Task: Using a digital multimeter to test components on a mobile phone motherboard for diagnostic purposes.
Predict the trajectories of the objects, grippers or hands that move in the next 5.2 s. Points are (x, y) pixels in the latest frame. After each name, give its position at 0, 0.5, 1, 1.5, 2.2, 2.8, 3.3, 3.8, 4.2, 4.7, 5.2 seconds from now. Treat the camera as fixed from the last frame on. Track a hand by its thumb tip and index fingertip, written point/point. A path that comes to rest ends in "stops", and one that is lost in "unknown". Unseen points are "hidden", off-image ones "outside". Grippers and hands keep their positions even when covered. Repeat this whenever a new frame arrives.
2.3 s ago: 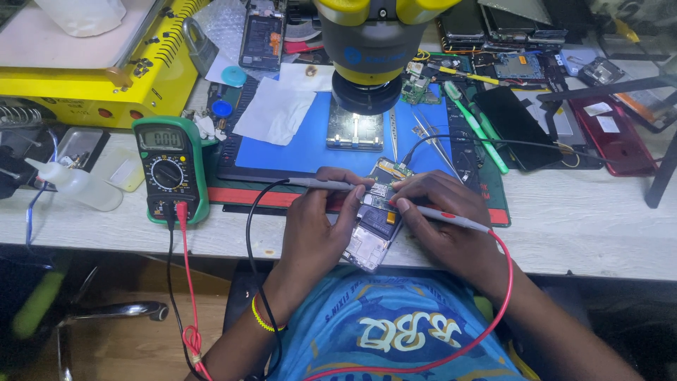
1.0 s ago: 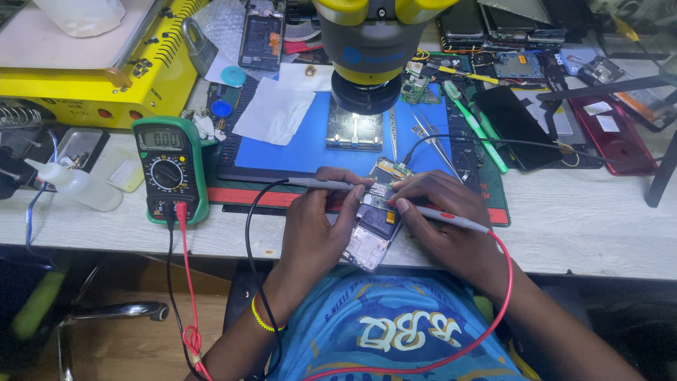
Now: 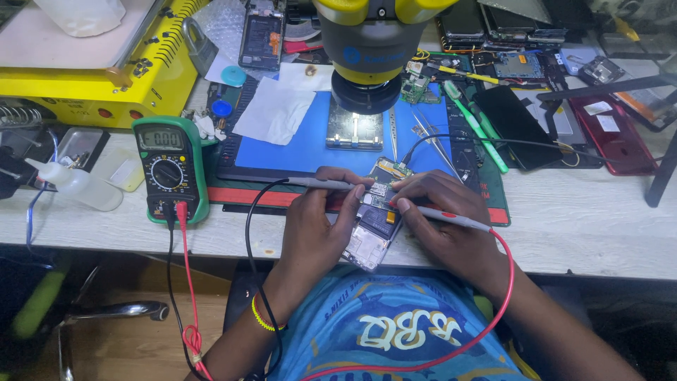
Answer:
right hand: (399, 198)/(397, 204) (399, 197)/(397, 204) (399, 199)/(398, 207) (400, 199)/(398, 206) (399, 200)/(397, 207) (399, 199)/(397, 205) (399, 199)/(396, 205) (398, 198)/(397, 206) (400, 199)/(392, 194) (398, 203)/(391, 198) (500, 320)/(470, 293)

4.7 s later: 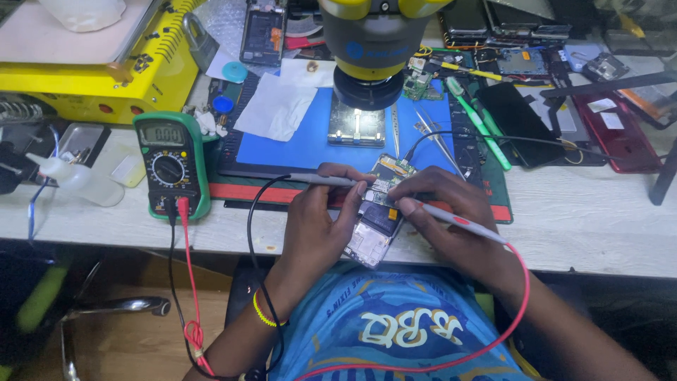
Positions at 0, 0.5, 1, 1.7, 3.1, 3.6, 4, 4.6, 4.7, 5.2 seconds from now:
grey multimeter probe with red lead: (459, 220) hidden hidden hidden hidden (468, 194) (452, 204) (440, 198) stops
right hand: (401, 200)/(394, 196) (502, 319)/(472, 292) (567, 321)/(546, 300) (528, 311)/(521, 297) unknown

